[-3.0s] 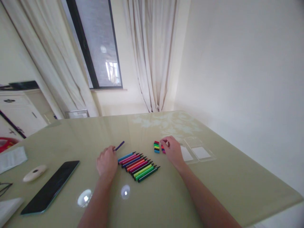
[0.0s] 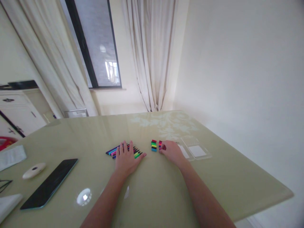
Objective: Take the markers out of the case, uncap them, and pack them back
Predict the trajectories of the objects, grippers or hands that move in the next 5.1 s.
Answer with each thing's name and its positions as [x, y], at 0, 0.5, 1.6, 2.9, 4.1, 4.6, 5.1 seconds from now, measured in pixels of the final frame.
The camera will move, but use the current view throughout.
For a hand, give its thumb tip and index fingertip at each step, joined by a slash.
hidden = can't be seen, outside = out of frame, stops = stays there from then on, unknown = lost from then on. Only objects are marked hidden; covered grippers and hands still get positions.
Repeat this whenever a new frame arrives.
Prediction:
dark green marker: hidden hidden hidden [136, 157] [141, 159] [143, 151] [142, 152]
clear plastic marker case: [191, 149] [191, 149] [191, 149] [179, 155] stops
left hand: [143, 154]/[130, 141] [138, 153]/[128, 142] [136, 149]/[129, 141] [138, 158]/[134, 158] [142, 159]/[142, 159] [143, 153]/[144, 150] [143, 153]/[144, 151]
right hand: [161, 150]/[162, 151] [149, 147]/[152, 138] [155, 138]/[151, 130] [160, 144]/[160, 147] [141, 138]/[141, 139] [156, 141]/[155, 141] [150, 148]/[149, 146]

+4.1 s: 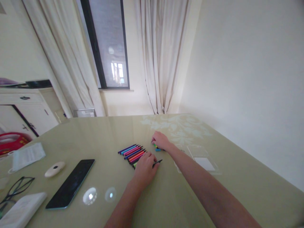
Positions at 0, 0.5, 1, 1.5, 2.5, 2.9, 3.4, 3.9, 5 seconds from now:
dark green marker: [157, 163] [159, 155] [160, 156] [160, 158] [161, 182] stops
bright green marker: hidden hidden hidden hidden [143, 163] [149, 160] [151, 154] [157, 155] [156, 178]
dark green marker cap: hidden [171, 144] [168, 151] hidden hidden hidden hidden hidden hidden
bright green marker cap: [157, 144] [157, 144] [157, 144] [157, 144] hidden hidden [170, 147] [169, 148] hidden
left hand: [157, 163]/[156, 163] [159, 157]/[159, 154] [160, 157]/[161, 155] [162, 159]/[162, 161] [167, 176]/[164, 171] [148, 160]/[147, 160] [155, 151]/[155, 150] [160, 154]/[160, 151] [157, 165]/[155, 167]
right hand: [153, 141]/[153, 142] [172, 146]/[170, 145] [168, 153]/[166, 150] [166, 157]/[164, 154] [161, 146]/[160, 148] [155, 144]/[154, 146] [168, 147]/[166, 146] [169, 150]/[167, 148] [161, 145]/[159, 146]

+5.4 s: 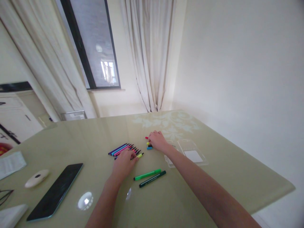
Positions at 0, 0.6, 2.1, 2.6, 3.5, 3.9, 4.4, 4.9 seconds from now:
yellow marker: [138, 156] [146, 149] [152, 164] stops
black marker: hidden hidden [139, 153] [141, 149] [148, 151] [148, 160] [147, 167] [147, 167]
yellow marker cap: [149, 144] [156, 147] hidden hidden hidden hidden hidden hidden
black marker cap: hidden hidden [150, 145] [160, 142] hidden hidden hidden hidden
left hand: [136, 157]/[135, 159] [144, 151]/[145, 150] [135, 155]/[135, 156] [144, 150]/[144, 148] [147, 152]/[148, 151] [147, 160]/[148, 161] [114, 149]/[114, 147] [114, 150]/[115, 151]
right hand: [150, 141]/[150, 142] [156, 146]/[155, 145] [151, 143]/[151, 145] [159, 146]/[159, 144] [157, 150]/[155, 149] [154, 155]/[151, 154] [153, 153]/[151, 153] [156, 150]/[153, 149]

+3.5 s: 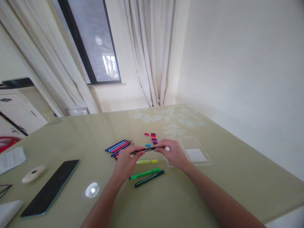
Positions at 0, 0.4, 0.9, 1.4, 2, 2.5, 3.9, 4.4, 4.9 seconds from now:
black marker: [144, 150] [146, 158] [144, 166] stops
light blue marker: [117, 146] [117, 146] [117, 146] [119, 146] [132, 139] [145, 146] [143, 164] stops
purple marker: [115, 145] [115, 145] [115, 145] [115, 145] [115, 145] [115, 145] [115, 145] [141, 143] [146, 146]
light blue marker cap: [148, 146] [148, 146] [151, 149] [154, 146] [157, 141] [155, 143] hidden hidden hidden
purple marker cap: hidden hidden hidden hidden hidden hidden [158, 148] [158, 139] hidden
left hand: [144, 150]/[145, 149] [145, 158]/[146, 159] [111, 146]/[113, 143] [112, 146]/[113, 148] [127, 141]/[128, 141] [138, 147]/[141, 146] [109, 147]/[109, 146] [137, 146]/[137, 143] [140, 148]/[141, 147]
right hand: [155, 148]/[153, 147] [153, 153]/[149, 152] [152, 150]/[151, 150] [155, 148]/[151, 147] [156, 142]/[154, 140] [156, 143]/[154, 141] [158, 148]/[157, 150] [159, 139]/[157, 139] [157, 143]/[154, 142]

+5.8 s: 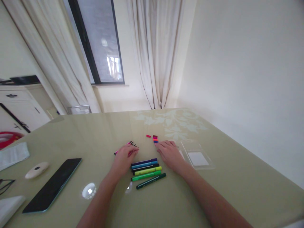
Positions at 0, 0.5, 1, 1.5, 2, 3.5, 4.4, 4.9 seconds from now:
pink marker: [124, 148] [125, 147] [125, 147] [144, 147] [147, 150] stops
dark blue marker: [126, 151] [126, 151] [126, 151] hidden hidden [133, 150] [136, 145] [145, 148]
left hand: [136, 151]/[139, 151] [118, 148]/[120, 149] [119, 147]/[120, 149] [140, 149]/[141, 149] [142, 152]/[144, 151] [132, 152]/[130, 153] [133, 147]/[134, 145] [139, 150]/[141, 149]

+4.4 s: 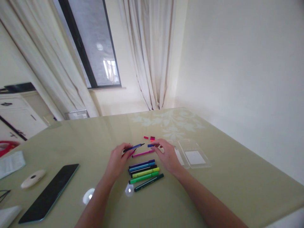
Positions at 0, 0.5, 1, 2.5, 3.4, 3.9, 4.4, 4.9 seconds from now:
dark blue marker: [133, 148] [142, 150] [145, 156] stops
magenta marker: hidden hidden hidden [141, 150] [143, 151] [144, 154] [143, 160] [143, 160]
red marker: hidden [119, 150] [119, 150] [119, 150] [119, 150] [119, 150] [123, 149] [135, 147]
red marker cap: [146, 137] [146, 137] [146, 137] [146, 137] [146, 137] [146, 137] [145, 137] [154, 146]
left hand: [131, 149]/[131, 148] [137, 152]/[139, 151] [134, 151]/[136, 151] [140, 150]/[140, 150] [142, 152]/[144, 152] [139, 151]/[142, 153] [119, 149]/[119, 151] [134, 147]/[135, 145]
right hand: [153, 146]/[151, 145] [153, 147]/[150, 146] [154, 151]/[152, 152] [153, 145]/[151, 144] [153, 147]/[150, 147] [152, 152]/[150, 153] [146, 137]/[147, 138] [154, 148]/[152, 147]

